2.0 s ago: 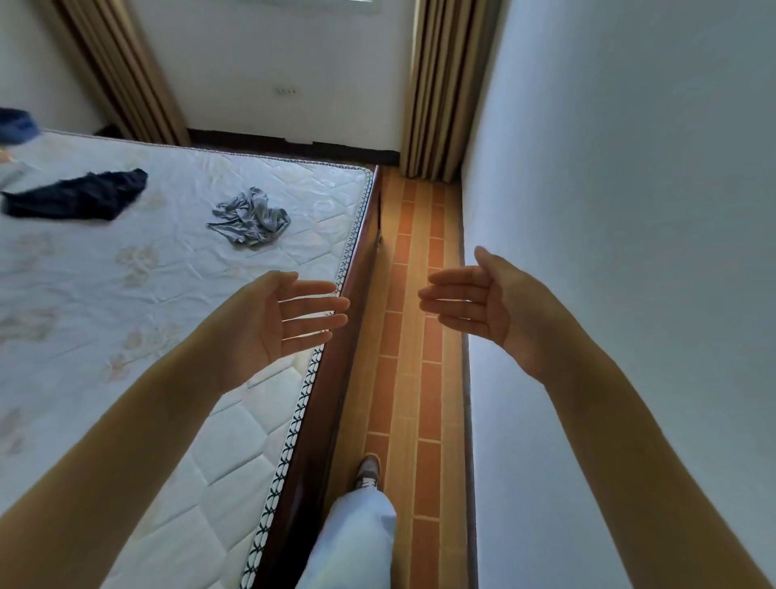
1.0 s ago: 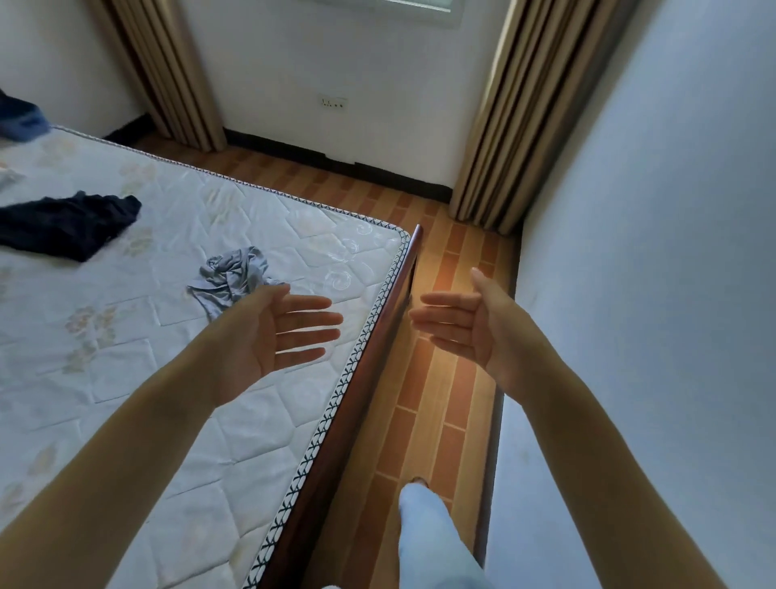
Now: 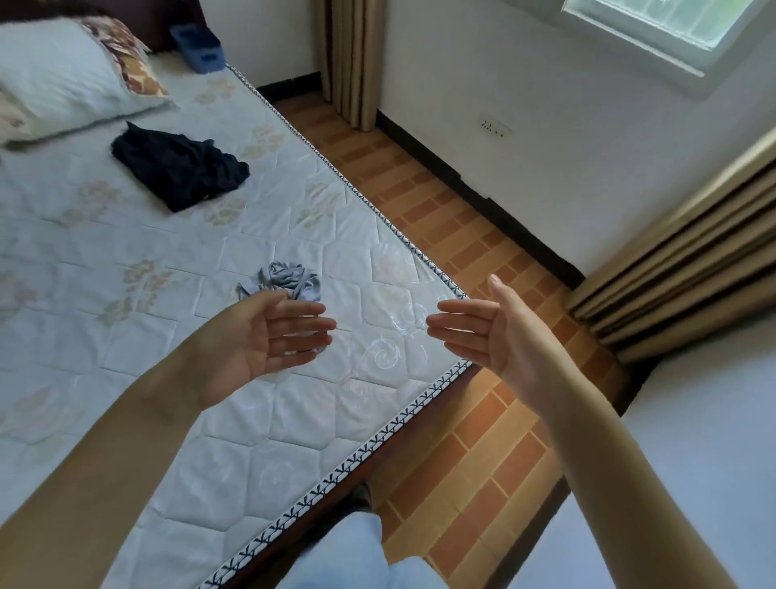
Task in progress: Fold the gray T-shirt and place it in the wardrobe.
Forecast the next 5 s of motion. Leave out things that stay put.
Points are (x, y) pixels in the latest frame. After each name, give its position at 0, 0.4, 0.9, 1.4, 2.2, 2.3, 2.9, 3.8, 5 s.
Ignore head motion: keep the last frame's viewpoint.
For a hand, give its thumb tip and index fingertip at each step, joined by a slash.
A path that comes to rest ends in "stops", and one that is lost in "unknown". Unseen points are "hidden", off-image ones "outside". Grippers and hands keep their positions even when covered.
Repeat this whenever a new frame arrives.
gray T-shirt: (284, 282) (284, 282) (284, 282) (282, 310) (288, 265) (293, 250) (273, 177) (260, 187) (285, 159)
left hand: (289, 293)/(325, 314) (256, 254)/(290, 267) (272, 299)/(283, 302) (311, 346)/(284, 347) (230, 232)/(232, 244) (209, 195)/(213, 211) outside/(153, 35) outside outside
right hand: (488, 280)/(435, 311) (410, 223)/(381, 254) (330, 260)/(327, 274) (319, 335)/(320, 322) (284, 204)/(293, 211) (272, 160)/(287, 172) outside outside outside

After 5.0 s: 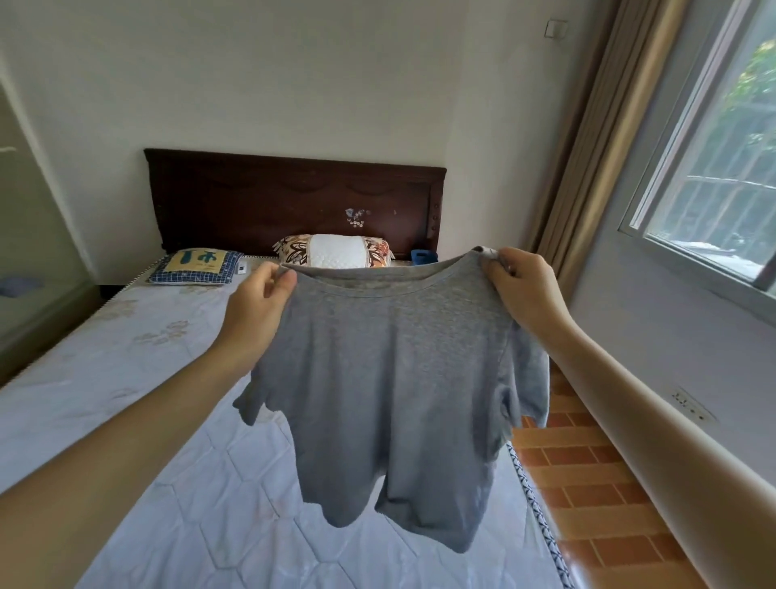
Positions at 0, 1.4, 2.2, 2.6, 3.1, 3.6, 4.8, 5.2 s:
gray T-shirt: (390, 389) (318, 515) (318, 515) (316, 522) (319, 542) stops
left hand: (294, 267)/(295, 285) (299, 389)/(288, 367) outside/(310, 584) outside outside outside outside (363, 545)/(359, 529)
right hand: (486, 256)/(491, 283) (370, 385)/(381, 364) outside/(369, 583) outside outside outside outside (380, 526)/(389, 500)

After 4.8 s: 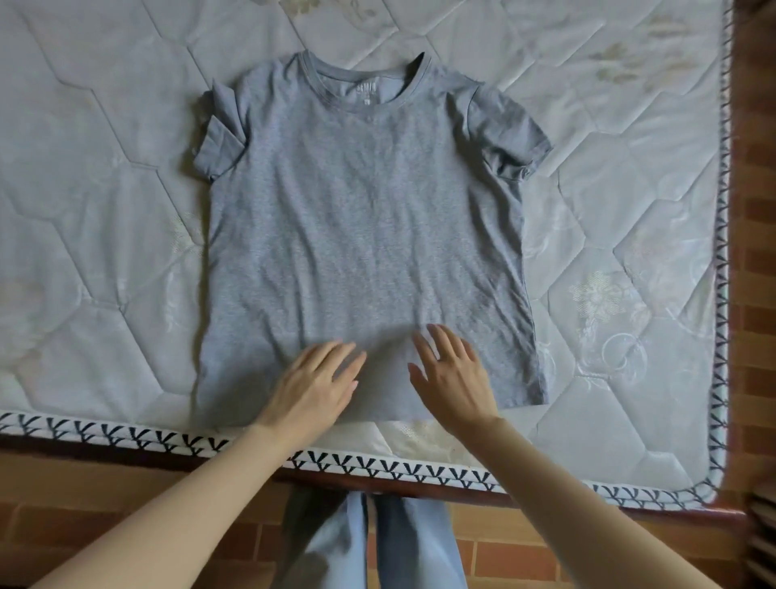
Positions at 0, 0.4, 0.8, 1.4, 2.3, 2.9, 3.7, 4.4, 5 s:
gray T-shirt: (370, 243) (370, 243) (370, 243) (367, 220) (366, 226) (363, 220) (374, 206) (357, 226) (358, 223)
left hand: (353, 377)/(354, 356) (438, 263)/(431, 237) (501, 183)/(495, 139) (543, 186)/(519, 166) (527, 206)/(519, 192) (515, 215)/(518, 202) (516, 153)/(512, 164) (505, 191)/(500, 198) (482, 192)/(490, 205)
right hand: (414, 368)/(423, 339) (469, 242)/(493, 207) (531, 167)/(537, 170) (556, 114)/(555, 122) (542, 133)/(544, 160) (548, 125)/(555, 136) (537, 66)/(547, 53) (483, 104)/(484, 101) (508, 118)/(504, 103)

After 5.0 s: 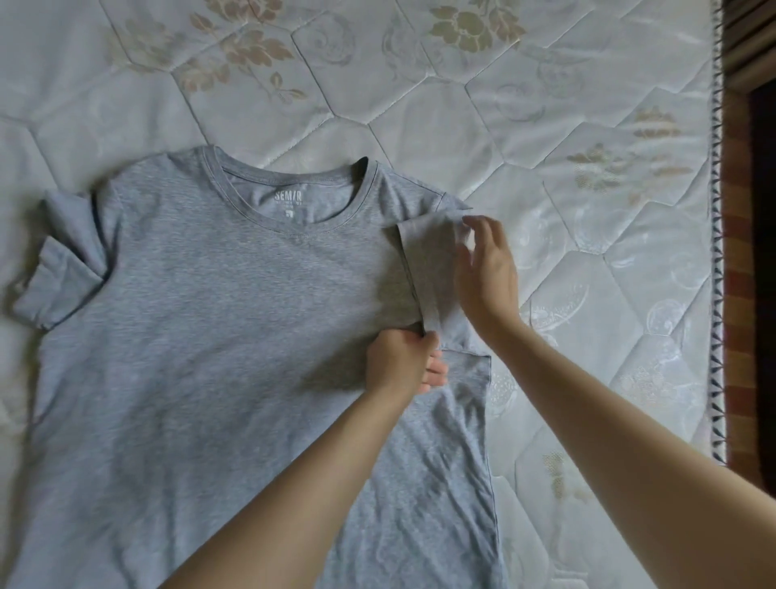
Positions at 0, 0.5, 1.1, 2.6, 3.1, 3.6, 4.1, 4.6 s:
gray T-shirt: (267, 376) (266, 377) (257, 349) (218, 406) (215, 398) (219, 392) (223, 384) (250, 403)
left hand: (434, 334)/(443, 356) (429, 335)/(425, 360) (477, 262)/(484, 220) (24, 292)/(23, 305) (25, 324)/(26, 341) outside/(25, 321) (60, 314)/(10, 339) (79, 346)/(95, 340)
right hand: (468, 242)/(464, 219) (470, 206)/(469, 203) (426, 357)/(453, 321) (60, 203)/(41, 190) (23, 211)/(28, 202) outside/(53, 176) (45, 198)/outside (177, 194)/(165, 203)

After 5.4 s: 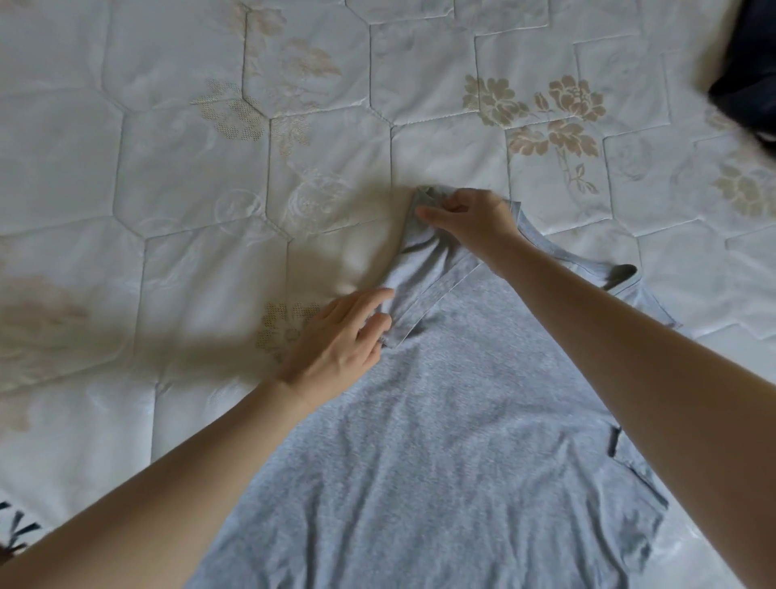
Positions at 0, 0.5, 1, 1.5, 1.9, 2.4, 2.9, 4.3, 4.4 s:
gray T-shirt: (443, 431) (436, 436) (442, 432) (460, 433) (460, 433) (460, 433) (460, 433) (514, 387) (517, 376)
left hand: (371, 330)/(375, 326) (348, 333)/(362, 336) (381, 330)/(378, 338) (410, 310)/(397, 273) (374, 344)/(371, 301) (369, 530)/(388, 473) outside (380, 283)/(388, 291) (385, 262)/(394, 272)
right hand: (418, 211)/(437, 221) (411, 185)/(416, 194) (453, 243)/(470, 250) (396, 236)/(386, 197) (391, 266)/(401, 217) (447, 580)/(470, 520) outside (731, 454)/(718, 449) (730, 432)/(717, 428)

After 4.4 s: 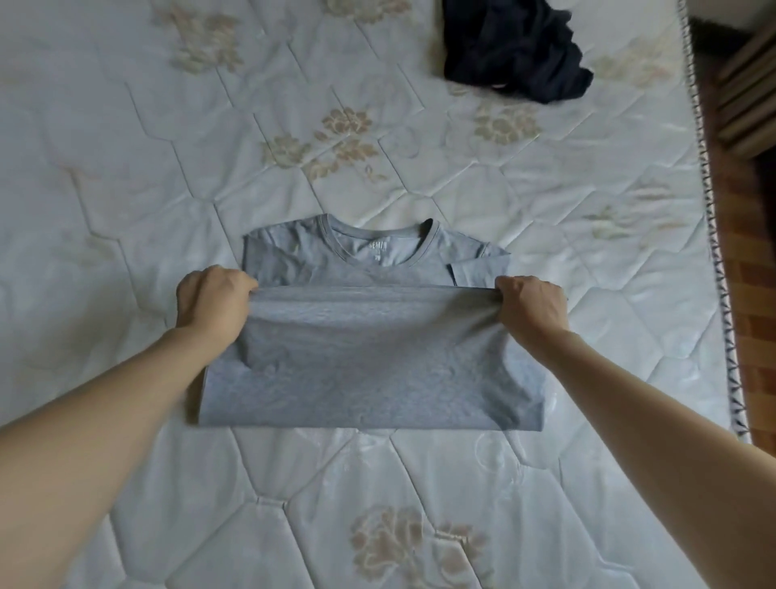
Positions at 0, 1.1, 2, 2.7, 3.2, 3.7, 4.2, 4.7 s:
gray T-shirt: (373, 334) (368, 299) (367, 292) (367, 292) (367, 292) (367, 292) (365, 294) (360, 364)
left hand: (225, 300)/(240, 304) (249, 213)/(256, 205) (380, 274)/(380, 246) (332, 257)/(325, 228) (280, 343)/(273, 311) (307, 370)/(296, 325) (303, 375)/(332, 345) (311, 452)/(332, 417)
right hand: (520, 300)/(509, 302) (484, 210)/(474, 207) (395, 257)/(396, 237) (414, 261)/(426, 236) (434, 330)/(447, 299) (429, 361)/(445, 316) (419, 377)/(406, 350) (421, 447)/(409, 417)

